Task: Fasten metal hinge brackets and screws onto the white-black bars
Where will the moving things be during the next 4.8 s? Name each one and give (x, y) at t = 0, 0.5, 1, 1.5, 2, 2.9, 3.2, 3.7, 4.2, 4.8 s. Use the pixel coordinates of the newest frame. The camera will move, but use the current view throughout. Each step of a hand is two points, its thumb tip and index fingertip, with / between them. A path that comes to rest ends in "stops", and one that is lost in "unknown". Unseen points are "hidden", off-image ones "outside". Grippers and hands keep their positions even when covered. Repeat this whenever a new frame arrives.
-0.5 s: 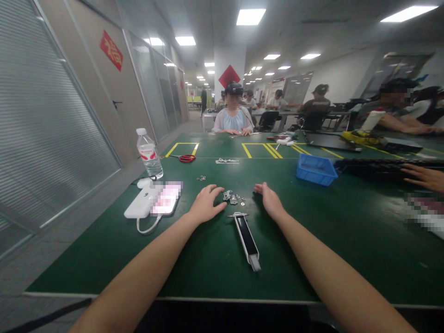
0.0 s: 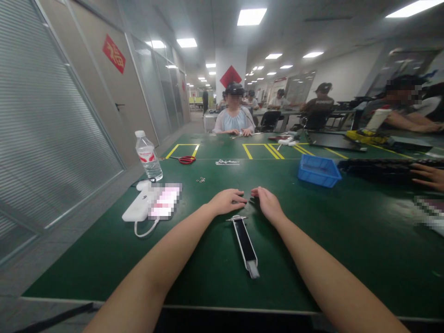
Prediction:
white-black bar: (246, 245) (246, 245) (243, 244) (236, 237) stops
bunch of metal hinge brackets and screws: (222, 202) (212, 203) (201, 205) (197, 205) (197, 204) (197, 197) (196, 197) stops
left hand: (245, 207)/(248, 203) (216, 202)/(218, 205) (200, 203)/(202, 194) (201, 211)/(201, 202) (199, 209)/(193, 208) (191, 205)/(201, 189) (194, 202)/(198, 188) (186, 209)/(199, 201) (187, 204)/(196, 201) (189, 208)/(196, 205)
right hand: (259, 187)/(252, 193) (250, 199)/(247, 199) (232, 221)/(231, 220) (225, 217)/(229, 216) (229, 216)/(228, 216) stops

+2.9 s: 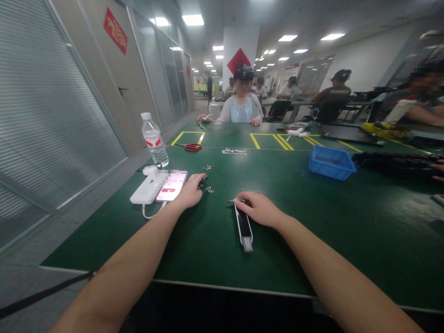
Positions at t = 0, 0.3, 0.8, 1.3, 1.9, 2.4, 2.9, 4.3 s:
left hand: (197, 191)/(206, 175) (200, 188)/(204, 174) (192, 194)/(204, 188) (192, 190)/(202, 188) (195, 194)/(202, 192) (196, 197)/(204, 195) (222, 203)/(229, 197) (228, 204)/(230, 200)

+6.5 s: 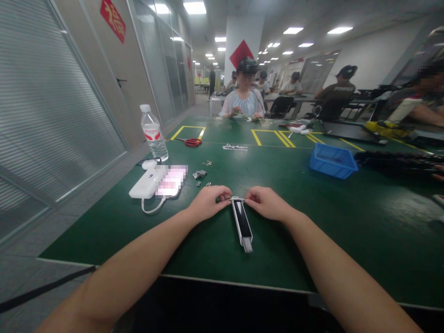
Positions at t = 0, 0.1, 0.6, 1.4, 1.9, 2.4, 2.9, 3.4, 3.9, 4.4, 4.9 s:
left hand: (229, 202)/(231, 198) (229, 203)/(232, 198) (230, 201)/(234, 196) (218, 198)/(227, 180) (206, 188)/(212, 174) (205, 188)/(212, 179) (206, 189)/(212, 184) (217, 187)/(223, 183) (231, 199)/(240, 195) stops
right hand: (247, 201)/(249, 204) (247, 201)/(248, 204) (246, 201)/(248, 204) (244, 203)/(244, 202) (244, 203)/(243, 201) (245, 203)/(243, 201) (245, 203)/(243, 201) (243, 196)/(241, 193) (235, 200)/(236, 201) (235, 202)/(238, 205) (236, 203)/(234, 202)

